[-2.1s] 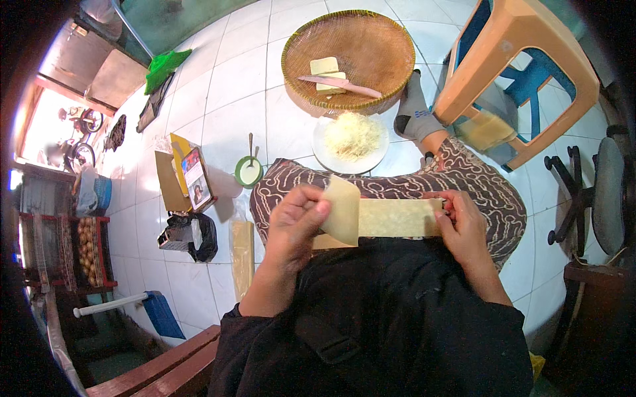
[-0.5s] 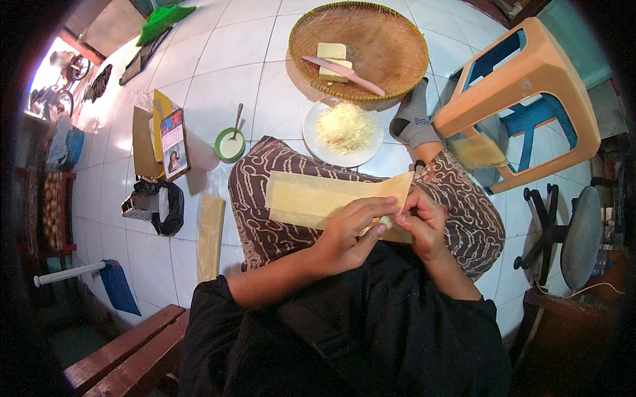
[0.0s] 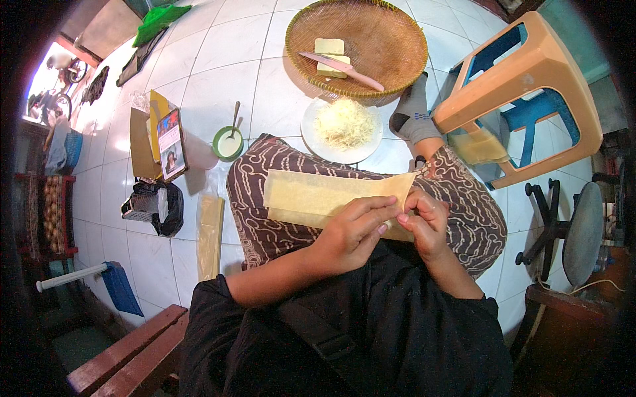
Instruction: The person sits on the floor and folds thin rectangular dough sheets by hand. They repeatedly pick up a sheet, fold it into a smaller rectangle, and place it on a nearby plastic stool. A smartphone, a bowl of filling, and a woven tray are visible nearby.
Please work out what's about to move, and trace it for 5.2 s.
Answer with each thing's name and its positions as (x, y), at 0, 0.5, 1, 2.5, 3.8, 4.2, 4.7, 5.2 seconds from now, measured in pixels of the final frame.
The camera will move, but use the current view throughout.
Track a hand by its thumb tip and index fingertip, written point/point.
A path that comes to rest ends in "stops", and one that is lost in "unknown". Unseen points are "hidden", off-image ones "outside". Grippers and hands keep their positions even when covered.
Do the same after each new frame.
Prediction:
thin dough sheet: (308, 193) (308, 193) (308, 193) (308, 193) (308, 193) (308, 193) (308, 193) (332, 215)
thin dough sheet: (333, 200) (334, 202) (333, 201) (423, 223) (498, 297) (520, 166) (482, 151) (470, 162)
left hand: (383, 228)/(397, 210) (382, 231)/(394, 213) (381, 224)/(380, 212) (189, 168)/(203, 144) (397, 304)/(444, 278) (344, 203)/(349, 180) (276, 197)/(267, 179) (292, 206)/(285, 181)
right hand: (401, 218)/(405, 215) (403, 222)/(404, 218) (395, 223)/(395, 220) (559, 240)/(551, 221) (440, 282)/(431, 245) (565, 156)/(556, 148) (501, 178)/(499, 169) (379, 225)/(372, 213)

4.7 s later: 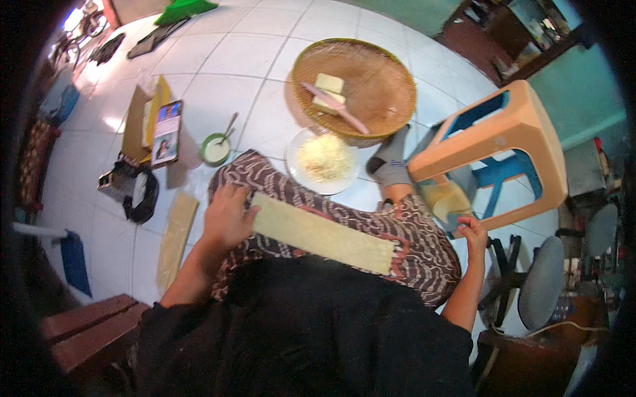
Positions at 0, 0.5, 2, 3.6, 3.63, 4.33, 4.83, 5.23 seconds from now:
thin dough sheet: (322, 234) (316, 229) (350, 238) (348, 241) (348, 241) (347, 237) (306, 234) (320, 223)
thin dough sheet: hidden hidden hidden hidden hidden hidden (339, 239) (424, 240)
left hand: (253, 208)/(249, 189) (267, 219)/(265, 195) (318, 245)/(316, 245) (319, 253)/(313, 252) (319, 253)/(312, 253) (319, 255)/(313, 247) (291, 222)/(292, 219) (266, 206)/(271, 199)
right hand: (462, 227)/(461, 219) (346, 249)/(340, 238) (325, 248)/(330, 254) (320, 261)/(330, 261) (320, 263)/(330, 262) (322, 251)/(331, 256) (360, 228)/(346, 226) (473, 246)/(464, 233)

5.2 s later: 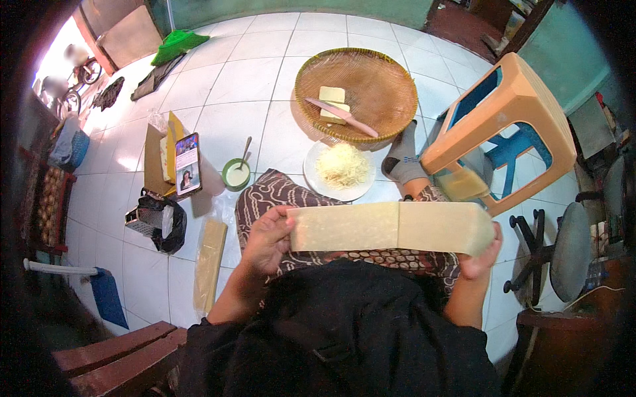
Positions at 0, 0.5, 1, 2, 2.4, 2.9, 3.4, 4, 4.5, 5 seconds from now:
thin dough sheet: (345, 227) (338, 238) (327, 237) (326, 235) (326, 235) (326, 235) (326, 235) (326, 235) (342, 230) (358, 200)
thin dough sheet: (445, 227) (499, 242) (520, 173) (464, 187) stops
pink knife: (343, 115) (343, 115) (343, 115) (340, 115) (339, 114) (327, 105) (331, 106) (552, 109) (563, 113) (563, 113)
left hand: (292, 219)/(296, 211) (267, 224)/(268, 216) (265, 219)/(267, 217) (275, 202)/(276, 198) (278, 200)/(280, 197) (282, 199)/(283, 196) (278, 203)/(278, 200) (278, 212)/(277, 193) (331, 199)/(343, 160) (342, 130)/(358, 85)
right hand: (493, 225)/(482, 214) (548, 252)/(548, 233) (536, 199)/(535, 185) (369, 134)/(377, 124) (375, 136)/(379, 133) (353, 130)/(362, 129) (338, 118)/(344, 127) (547, 122)/(548, 132) (524, 140)/(519, 125) (400, 250)/(385, 236)

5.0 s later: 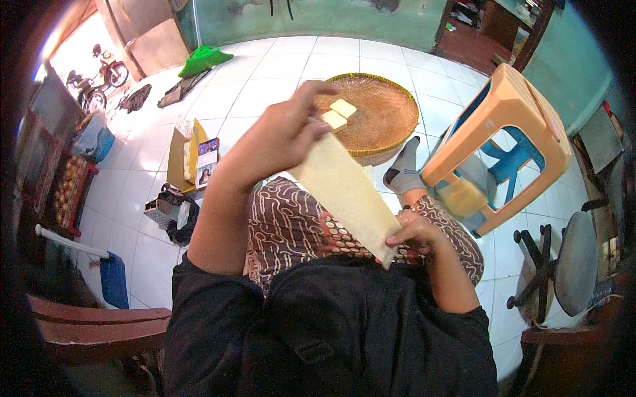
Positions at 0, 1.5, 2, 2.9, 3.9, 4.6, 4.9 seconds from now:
thin dough sheet: (346, 194) (425, 187) (423, 198) (391, 210) (368, 213) (377, 205) (371, 192)
left hand: (323, 127)/(335, 93) (386, 238)/(393, 223) (379, 250)/(393, 219) (358, 201)/(384, 187) (354, 185)/(381, 188) (357, 174)/(378, 165) (333, 183)/(352, 171)
right hand: (387, 244)/(375, 233) (482, 184)/(473, 167) (482, 195)/(476, 179) (409, 215)/(407, 190) (374, 238)/(376, 226) (398, 218)/(410, 189) (392, 193)/(373, 159)

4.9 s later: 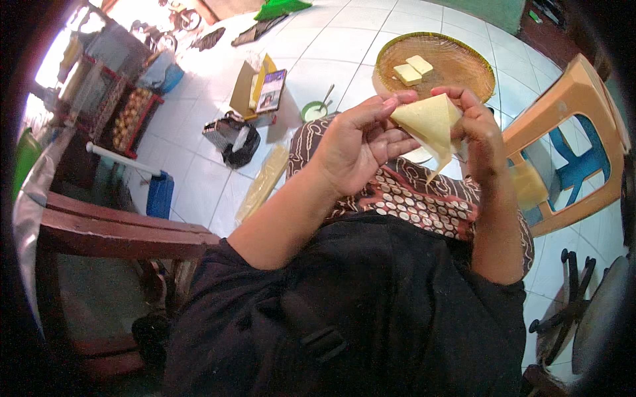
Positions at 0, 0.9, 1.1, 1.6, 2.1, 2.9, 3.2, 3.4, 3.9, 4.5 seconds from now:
thin dough sheet: (429, 124) (378, 64) (372, 72) (378, 78) (392, 85) (386, 85) (396, 103) (401, 109) (404, 115) (407, 112)
small metal spoon: hidden hidden hidden (438, 127) (432, 130) (421, 135) (425, 124) (429, 108) (408, 101) (414, 102)
left hand: (387, 97)/(411, 97) (387, 76)/(387, 63) (380, 81)/(376, 71) (385, 87)/(382, 77) (397, 96)/(393, 79) (393, 95)/(390, 81) (395, 116)/(391, 97) (396, 122)/(396, 103) (406, 130)/(406, 113) (413, 109)/(411, 114)
right hand: (452, 129)/(436, 92) (447, 103)/(446, 103) (455, 124)/(456, 127) (438, 133)/(441, 124) (425, 139)/(422, 131) (427, 134)/(423, 127) (429, 123)/(424, 116) (434, 112)/(428, 104) (415, 103)/(410, 94) (419, 100)/(418, 89)

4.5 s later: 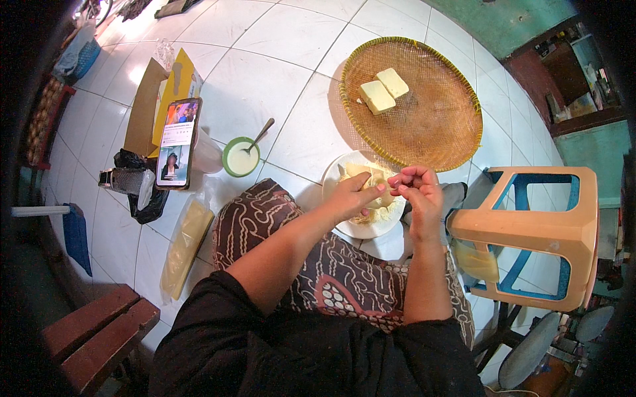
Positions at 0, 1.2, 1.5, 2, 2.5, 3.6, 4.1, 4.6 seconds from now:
thin dough sheet: (376, 187) (378, 191) (379, 195) (376, 193) (368, 163) (375, 194) (373, 195) (376, 187)
left hand: (387, 192)/(378, 184) (382, 218)/(386, 190) (377, 219)/(382, 193) (377, 214)/(382, 189) (368, 167)/(370, 159) (367, 213)/(379, 185) (374, 215)/(379, 191) (386, 202)/(384, 197)
right hand: (402, 188)/(404, 170) (399, 197)/(397, 183) (398, 191)/(401, 176) (386, 199)/(386, 177) (388, 195)/(388, 188) (392, 197)/(392, 182) (388, 199)/(385, 184) (395, 196)/(395, 173)

